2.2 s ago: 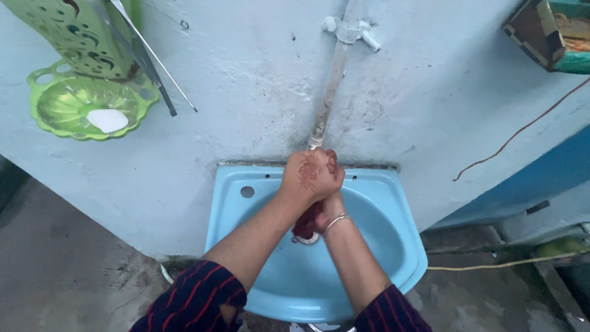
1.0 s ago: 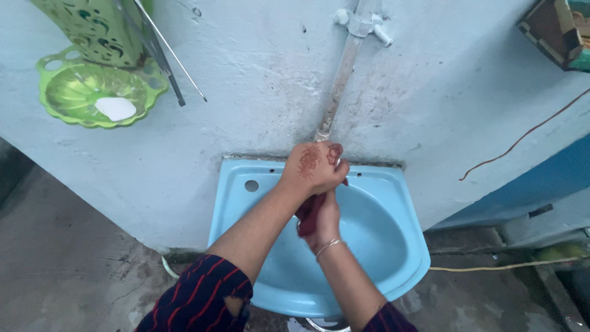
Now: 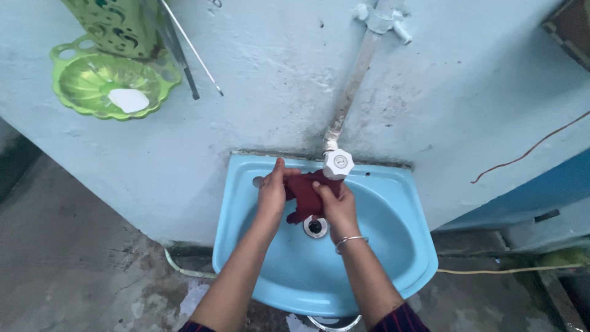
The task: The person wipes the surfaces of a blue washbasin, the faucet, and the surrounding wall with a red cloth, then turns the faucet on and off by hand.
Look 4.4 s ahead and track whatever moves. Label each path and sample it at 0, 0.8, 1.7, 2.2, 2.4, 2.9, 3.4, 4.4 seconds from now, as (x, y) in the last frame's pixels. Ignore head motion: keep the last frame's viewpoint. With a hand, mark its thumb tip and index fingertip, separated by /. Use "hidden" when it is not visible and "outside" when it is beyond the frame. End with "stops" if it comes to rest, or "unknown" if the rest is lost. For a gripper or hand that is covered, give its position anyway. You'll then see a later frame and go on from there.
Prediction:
dark red cloth: (307, 194) (315, 207) (394, 207) (401, 194) (395, 189) (428, 190) (390, 192) (282, 177)
left hand: (281, 161)/(298, 171) (299, 185)/(303, 185) (368, 224)/(362, 226) (362, 204)/(355, 204) (371, 206)/(362, 200) (377, 195)/(371, 178) (295, 222)/(298, 200) (266, 214)/(246, 179)
right hand: (315, 184)/(316, 180) (317, 187)/(311, 186) (410, 197)/(395, 183) (381, 218)/(378, 188) (405, 188)/(391, 184) (454, 166)/(430, 168) (399, 211)/(382, 191) (297, 195)/(277, 176)

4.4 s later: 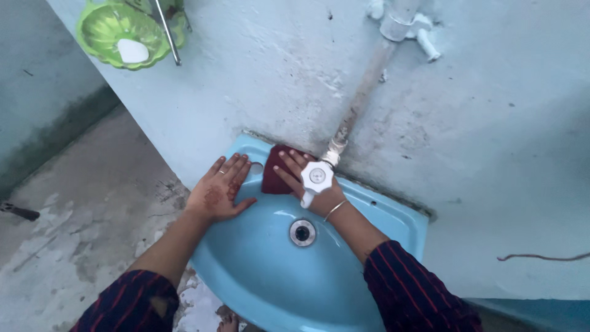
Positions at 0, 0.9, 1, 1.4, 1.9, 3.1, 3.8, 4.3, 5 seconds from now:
dark red cloth: (283, 170) (395, 241) (395, 250) (395, 291) (401, 279) (410, 258) (385, 307) outside outside
left hand: (254, 200)/(248, 160) (305, 273)/(293, 238) (307, 274)/(295, 243) (304, 274)/(296, 258) (353, 303)/(346, 291) (357, 319)/(350, 323) (263, 276)/(259, 244) (264, 251)/(258, 216) (257, 255)/(258, 234)
right hand: (293, 194)/(277, 168) (376, 259)/(394, 226) (374, 266)/(397, 234) (370, 302)/(400, 281) (386, 272)/(434, 263) (397, 256)/(434, 252) (373, 310)/(388, 290) outside/(292, 318) outside/(371, 320)

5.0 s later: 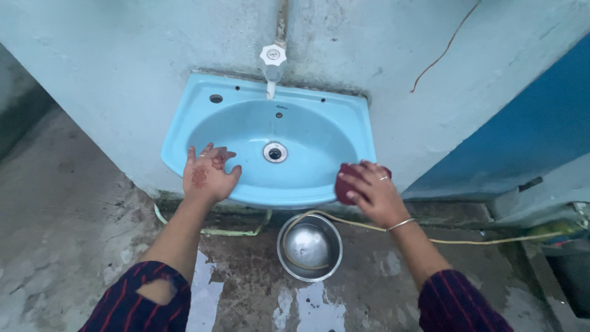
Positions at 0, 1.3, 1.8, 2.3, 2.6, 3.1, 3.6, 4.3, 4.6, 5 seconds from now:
dark red cloth: (358, 184) (345, 211) (301, 192) (275, 193) (329, 188) (348, 177) (298, 190) (266, 196) (285, 196) (338, 188)
left hand: (238, 169)/(233, 157) (239, 168)/(235, 159) (228, 162)/(232, 161) (227, 163)/(231, 153) (228, 164)/(230, 154) (226, 162)/(228, 143) (220, 160)/(231, 149) (225, 160)/(230, 152) (227, 161)/(229, 153) (225, 164)/(224, 156)
right hand: (350, 195)/(343, 173) (336, 204)/(329, 182) (273, 214)/(274, 173) (247, 212)/(253, 176) (312, 213)/(312, 176) (330, 209)/(328, 171) (264, 213)/(274, 176) (229, 209)/(239, 174) (256, 215)/(262, 178) (324, 214)/(317, 178)

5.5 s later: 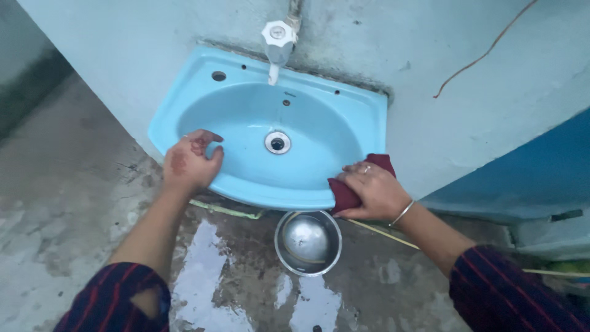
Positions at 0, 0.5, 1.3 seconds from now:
dark red cloth: (360, 184) (316, 195) (258, 188)
left hand: (219, 150)/(218, 141) (224, 149)/(222, 145) (200, 127)/(181, 98)
right hand: (340, 217)/(339, 177) (281, 219)/(289, 179) (214, 197)/(232, 170)

